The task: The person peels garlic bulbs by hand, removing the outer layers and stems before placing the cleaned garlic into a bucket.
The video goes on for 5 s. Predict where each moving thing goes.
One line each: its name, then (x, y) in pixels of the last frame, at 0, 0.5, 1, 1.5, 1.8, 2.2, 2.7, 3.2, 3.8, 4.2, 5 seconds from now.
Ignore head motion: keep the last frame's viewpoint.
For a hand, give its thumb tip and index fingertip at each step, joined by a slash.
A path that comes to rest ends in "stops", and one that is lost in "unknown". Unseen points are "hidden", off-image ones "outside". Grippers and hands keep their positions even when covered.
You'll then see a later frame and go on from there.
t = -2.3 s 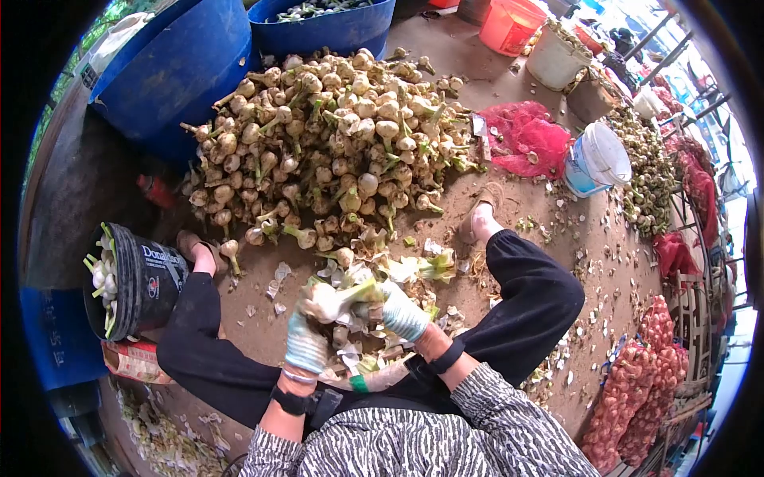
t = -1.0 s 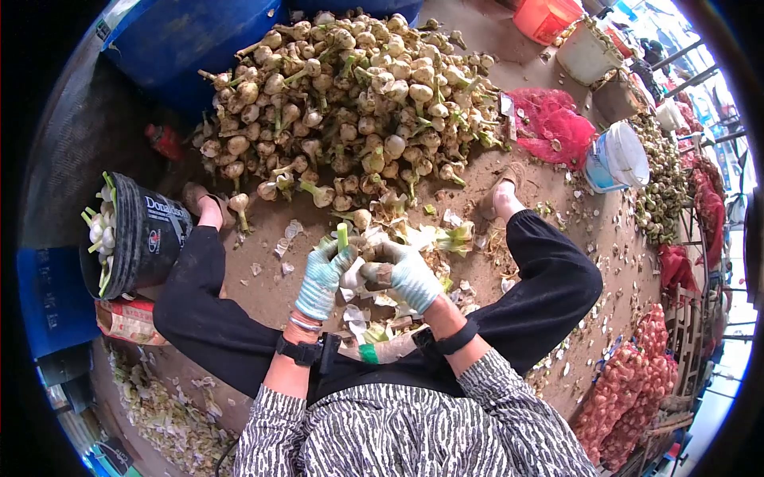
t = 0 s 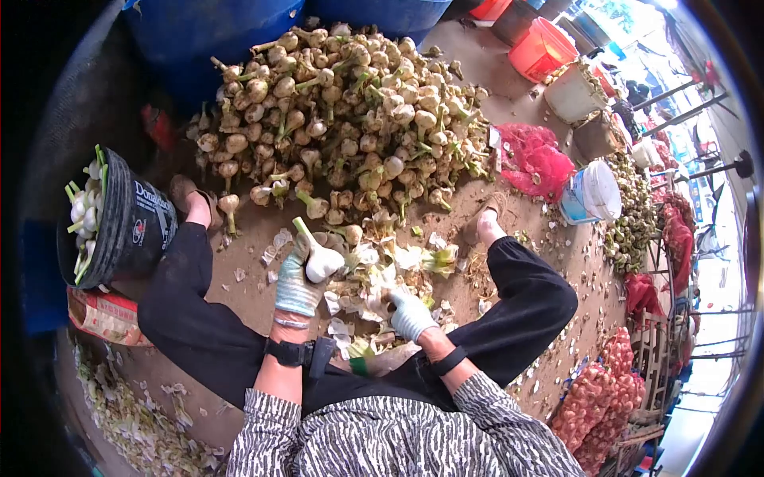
garlic bulb with green stem: (322, 261) (319, 262) (285, 247) hidden hidden hidden hidden hidden hidden hidden hidden
garlic bulb with green stem: hidden hidden (384, 174) (351, 205) (403, 260) (401, 273) (412, 278) (410, 281) (402, 285) (370, 274) (370, 269)
left hand: (300, 238)/(320, 240) (301, 239)/(320, 243) (271, 210)/(291, 215) (340, 225)/(321, 162) (423, 285)/(399, 238) (404, 298)/(391, 251) (424, 292)/(417, 270) (434, 296)/(429, 273) (419, 302)/(399, 268) (381, 256)/(378, 255) (357, 244)/(365, 256)
right hand: (384, 305)/(384, 291) (378, 274)/(380, 264) (386, 179)/(381, 169) (397, 200)/(392, 189) (414, 254)/(407, 248) (419, 268)/(403, 257) (426, 270)/(411, 259) (415, 276)/(402, 266) (412, 283)/(401, 276) (387, 289)/(379, 273) (401, 300)/(393, 297)

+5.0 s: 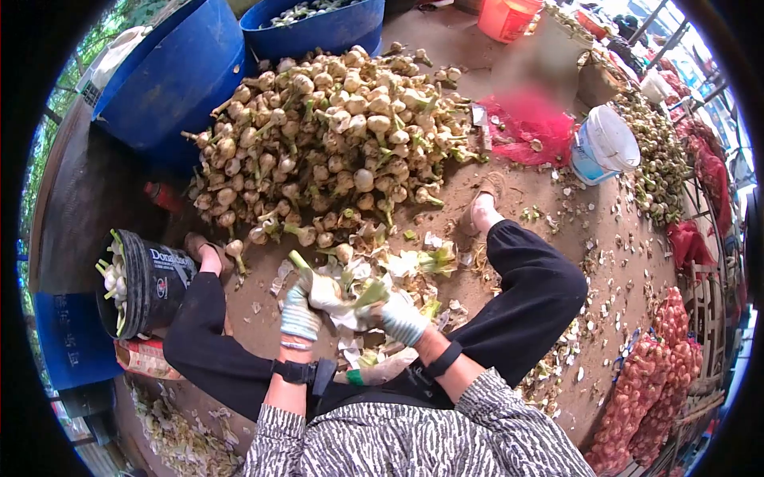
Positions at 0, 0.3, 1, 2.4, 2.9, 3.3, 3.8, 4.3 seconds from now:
garlic bulb with green stem: (325, 290) (291, 265) (325, 257) (187, 249) hidden hidden hidden hidden
large garlic bulb with green stem: hidden hidden hidden hidden (299, 253) (324, 281) (312, 292) (306, 289)
left hand: (306, 270)/(320, 278) (270, 246)/(289, 249) (304, 243)/(320, 244) (159, 240)/(167, 236) (307, 268)/(290, 223) (342, 298)/(312, 254) (323, 303)/(303, 271) (303, 293)/(304, 273)
right hand: (361, 314)/(356, 313) (372, 309)/(363, 300) (338, 279)/(341, 274) (383, 247)/(378, 239) (341, 227)/(332, 228) (339, 261)/(338, 259) (329, 277)/(328, 270) (332, 279)/(328, 271)

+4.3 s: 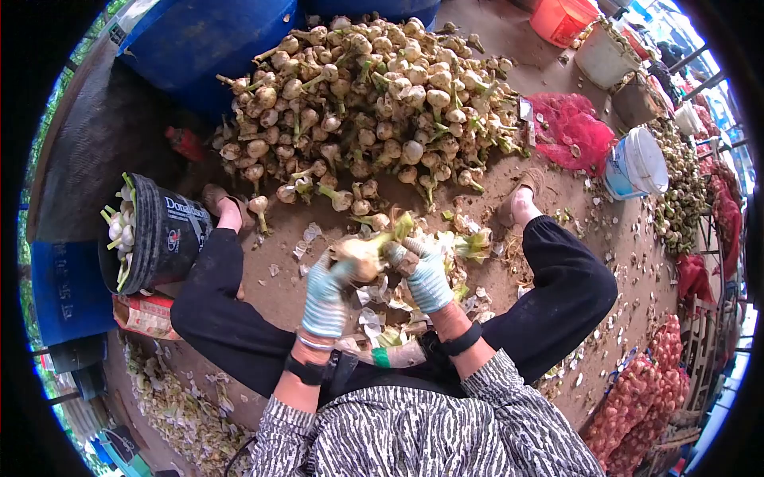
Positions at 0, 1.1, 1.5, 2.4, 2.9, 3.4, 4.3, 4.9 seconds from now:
large garlic bulb with green stem: (359, 259) (360, 274) (363, 282) (328, 245) (292, 238) hidden hidden hidden
small garlic bulb with thin stem: hidden hidden hidden hidden hidden (403, 188) (371, 262) (371, 269)
left hand: (362, 263)/(358, 241) (349, 268)/(349, 253) (363, 261)/(366, 259) (306, 225)/(327, 223) (266, 217)/(278, 213) (278, 172)/(265, 133) (393, 277)/(371, 242) (386, 281)/(367, 249)
right hand: (390, 251)/(384, 242) (397, 266)/(392, 266) (406, 273)/(407, 267) (425, 285)/(428, 272) (409, 231)/(412, 218) (401, 196)/(397, 192) (381, 254)/(377, 252) (386, 269)/(379, 265)

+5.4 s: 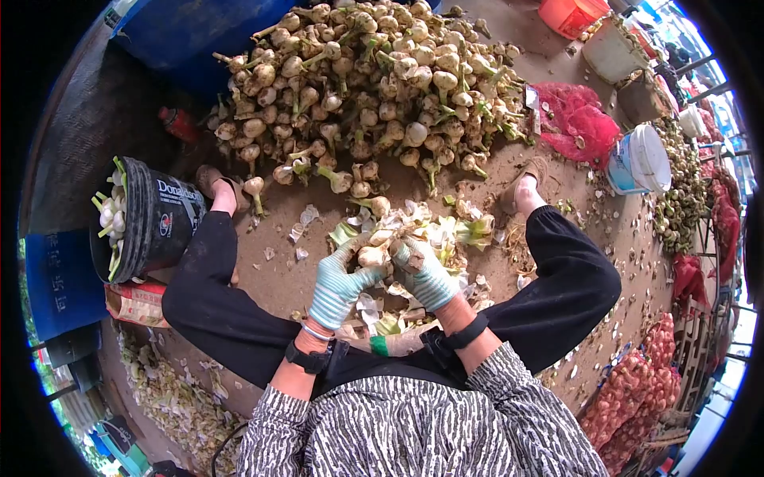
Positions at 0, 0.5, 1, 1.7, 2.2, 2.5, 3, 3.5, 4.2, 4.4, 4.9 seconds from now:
small garlic bulb with thin stem: (372, 255) (377, 256) (379, 256) (390, 261) (376, 252) (382, 258) (378, 270) (378, 271) (380, 270) (382, 279) (383, 281)
left hand: (383, 266)/(374, 239) (390, 270)/(378, 242) (389, 274)/(378, 242) (386, 274)/(395, 251) (365, 254)/(378, 246) (372, 255)/(380, 245) (369, 260)/(375, 251) (372, 260)/(380, 262) (381, 271)/(377, 255) (374, 274)/(379, 263) (386, 278)/(390, 267)
right hand: (388, 251)/(382, 246) (395, 257)/(388, 250) (393, 247)/(382, 246) (395, 264)/(388, 258) (418, 245)/(413, 238) (403, 256)/(394, 249) (394, 277)/(386, 265) (392, 276)/(388, 268) (395, 261)/(391, 257) (399, 257)/(397, 253) (410, 248)/(418, 244)

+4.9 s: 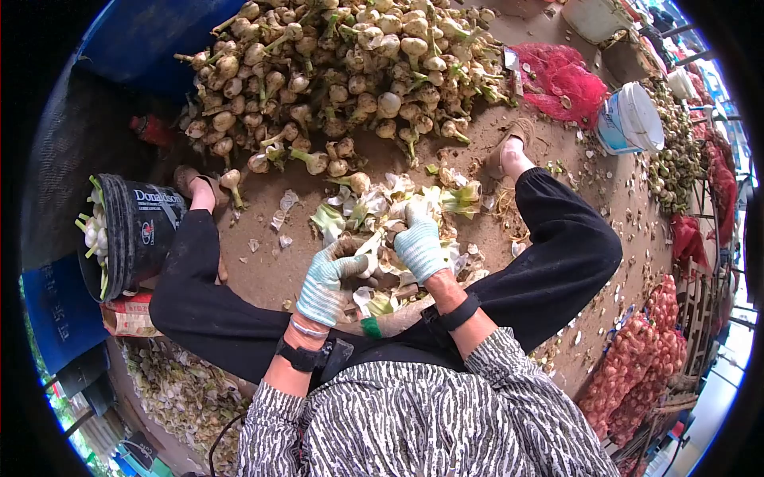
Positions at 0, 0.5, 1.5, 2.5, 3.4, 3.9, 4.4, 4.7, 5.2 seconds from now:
small garlic bulb with thin stem: (364, 261) (339, 261) (332, 256) (329, 256) (334, 253) (339, 247) (343, 251) (344, 239) (334, 238)
left hand: (364, 258)/(368, 246) (341, 256)/(346, 244) (330, 253)/(329, 243) (341, 258)/(329, 239) (345, 262)/(331, 238) (330, 256)/(332, 232) (339, 260)/(338, 235) (336, 244)/(336, 227) (317, 222)/(330, 218)
right hand: (391, 223)/(398, 219) (396, 249)/(399, 234) (347, 258)/(347, 233) (347, 248)/(353, 242) (352, 246)/(354, 238) (368, 235)/(364, 231) (359, 238)/(356, 234) (367, 232)/(366, 231) (376, 227)/(373, 222)

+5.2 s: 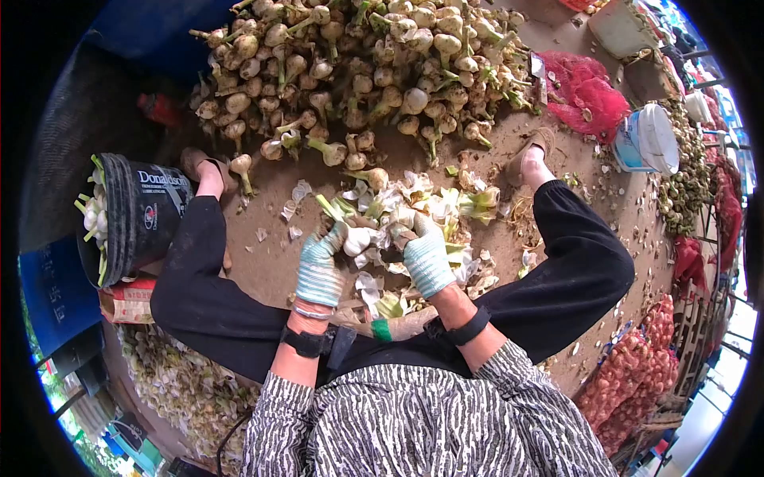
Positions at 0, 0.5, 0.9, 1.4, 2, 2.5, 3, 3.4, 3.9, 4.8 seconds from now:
small garlic bulb with thin stem: (355, 240) (323, 245) (336, 248) (355, 250) (347, 276) (366, 268) (400, 291) (387, 278) (347, 229) (311, 218)
garlic bulb with thick stem: (377, 178) (377, 178) (379, 176) (376, 233) (382, 283) (391, 255) (428, 269) (416, 248) (414, 229) (333, 176)
left hand: (341, 223)/(354, 219) (314, 216)/(322, 226) (344, 226)/(343, 223) (380, 248)/(365, 218) (378, 294)/(372, 250) (403, 275)/(379, 232) (444, 298)/(416, 239) (431, 277)/(400, 228) (382, 226)/(368, 209) (287, 179)/(306, 179)
right hand: (399, 231)/(395, 224) (396, 224)/(402, 222) (381, 179)/(380, 167) (412, 212)/(403, 217) (390, 261)/(384, 254) (419, 247)/(406, 246) (455, 254)/(429, 241) (449, 238)/(433, 229) (465, 238)/(446, 227) (458, 261)/(457, 217)

